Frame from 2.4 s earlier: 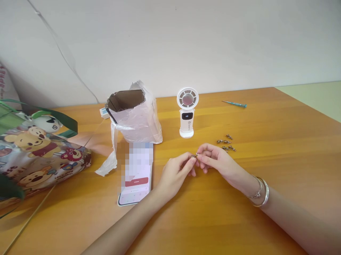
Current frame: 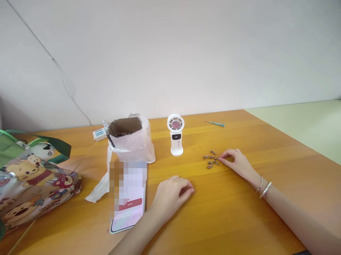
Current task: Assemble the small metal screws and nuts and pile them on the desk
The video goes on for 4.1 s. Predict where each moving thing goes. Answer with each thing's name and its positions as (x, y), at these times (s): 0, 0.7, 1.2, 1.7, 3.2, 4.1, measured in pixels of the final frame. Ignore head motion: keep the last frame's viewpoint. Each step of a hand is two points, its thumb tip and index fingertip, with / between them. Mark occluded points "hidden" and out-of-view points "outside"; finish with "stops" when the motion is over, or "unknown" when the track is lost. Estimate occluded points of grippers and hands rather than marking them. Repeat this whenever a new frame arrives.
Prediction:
small metal screw with nut: hidden hidden hidden hidden (191, 179) (190, 187)
left hand: (191, 190)/(192, 195) (127, 134)/(137, 133) (129, 138)/(135, 139) unknown
right hand: (219, 158)/(221, 160) (227, 161)/(224, 158) (227, 160)/(226, 161) (225, 164)/(223, 160) (192, 182)/(190, 182) (195, 190)/(192, 192)

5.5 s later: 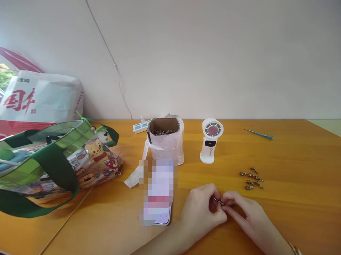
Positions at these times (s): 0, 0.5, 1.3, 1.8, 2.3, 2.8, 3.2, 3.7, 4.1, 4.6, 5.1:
small metal screw with nut: (220, 203) (223, 198) (220, 194) (221, 199) (224, 196) (231, 203) (227, 204) (229, 200) (230, 197) stops
left hand: (217, 210)/(219, 206) (217, 202)/(222, 200) (218, 198)/(221, 198) (217, 200)/(219, 201) (223, 199)/(223, 199) (224, 205)/(227, 209) (222, 206)/(222, 207) (224, 204)/(220, 206) (225, 201)/(229, 203) (227, 195)/(232, 207) (230, 198)/(229, 212)
right hand: (224, 208)/(222, 208) (229, 203)/(225, 204) (235, 200)/(230, 200) (229, 202)/(226, 201) (229, 200)/(227, 199) (234, 208)/(229, 207) (227, 204)/(225, 208) (226, 203)/(222, 206) (234, 203)/(227, 202) (232, 202)/(228, 200) (235, 201)/(230, 201)

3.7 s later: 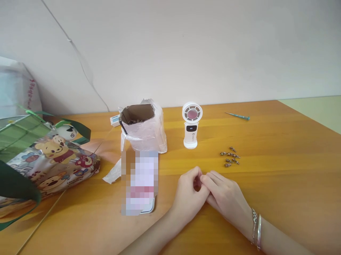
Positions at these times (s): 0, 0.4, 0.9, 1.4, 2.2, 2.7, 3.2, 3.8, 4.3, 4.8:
left hand: (204, 185)/(200, 187) (205, 182)/(208, 183) (206, 177)/(211, 186) (208, 179)/(208, 191) (211, 178)/(214, 190) (208, 181)/(213, 192) (211, 181)/(210, 199) (209, 180)/(210, 198) (209, 181)/(208, 201) (210, 182)/(208, 204)
right hand: (205, 184)/(202, 187) (212, 183)/(206, 182) (211, 181)/(207, 181) (213, 180)/(209, 181) (214, 178)/(210, 183) (213, 183)/(206, 181) (215, 185)/(209, 185) (214, 186)/(208, 184) (212, 186)/(210, 185) (214, 189)/(209, 186)

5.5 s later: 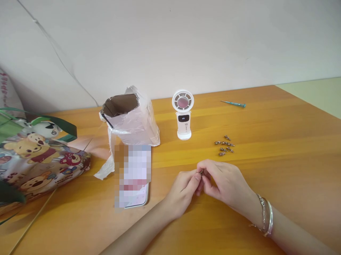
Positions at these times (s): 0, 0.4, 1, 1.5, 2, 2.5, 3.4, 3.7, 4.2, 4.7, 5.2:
small metal screw with nut: (202, 172) (203, 173) (206, 179) (205, 178) (204, 175) (201, 177) (203, 177) (203, 180) (206, 188) (206, 190) (201, 178)
left hand: (202, 172)/(199, 193) (204, 172)/(199, 191) (203, 176)/(199, 199) (203, 177)/(198, 196) (203, 175)/(202, 191) (199, 175)/(201, 192) (201, 178)/(201, 193) (200, 181)/(201, 195) (198, 192)/(199, 200) (198, 192)/(197, 198) (196, 183)/(203, 190)
right hand: (207, 174)/(201, 175) (207, 172)/(201, 174) (209, 183)/(206, 182) (209, 182)/(204, 181) (207, 177)/(203, 181) (204, 181)/(201, 178) (209, 179)/(202, 181) (208, 185)/(203, 182) (209, 190)/(208, 190) (204, 191)/(210, 194) (206, 180)/(201, 180)

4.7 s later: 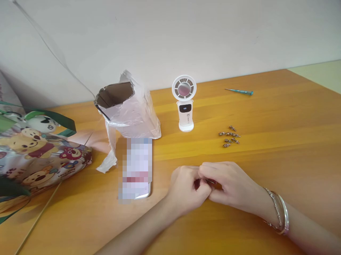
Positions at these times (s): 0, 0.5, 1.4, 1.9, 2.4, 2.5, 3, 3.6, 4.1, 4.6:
small metal screw with nut: (209, 182) (204, 170) (204, 168) (203, 167) (204, 166) (205, 167) (206, 179) (205, 176) (204, 170) (203, 171)
left hand: (200, 185)/(200, 191) (199, 176)/(206, 182) (200, 173)/(200, 183) (199, 171)/(201, 183) (198, 169)/(202, 182) (198, 169)/(202, 182) (199, 181)/(199, 189) (198, 177)/(203, 183) (198, 175)/(198, 182) (201, 174)/(197, 184)
right hand: (207, 184)/(214, 187) (209, 172)/(204, 173) (201, 169)/(203, 171) (207, 166)/(203, 168) (208, 170)/(203, 169) (208, 170)/(204, 169) (209, 180)/(212, 181) (207, 177)/(207, 177) (200, 171)/(202, 173) (199, 172)/(202, 174)

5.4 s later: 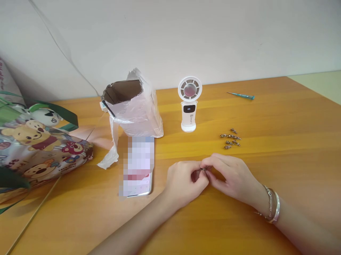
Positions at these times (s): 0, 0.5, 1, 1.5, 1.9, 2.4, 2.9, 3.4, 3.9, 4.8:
small metal screw with nut: (205, 169) (209, 178) (206, 172) (205, 171) (207, 172) (207, 168) (206, 166) (208, 173) (213, 181) (210, 170)
left hand: (200, 174)/(200, 184) (201, 181)/(199, 188) (199, 176)/(200, 184) (199, 173)/(199, 187) (205, 175)/(203, 190) (206, 169)/(205, 190) (202, 173)/(203, 184) (205, 179)/(202, 191) (206, 185)/(202, 196) (208, 171)/(204, 188)
right hand: (210, 171)/(204, 171) (212, 180)/(210, 180) (209, 176)/(206, 175) (210, 174)/(205, 172) (211, 173)/(208, 172) (211, 171)/(208, 169) (213, 166)/(207, 168) (215, 177)/(208, 176) (218, 184)/(213, 183) (216, 171)/(210, 172)

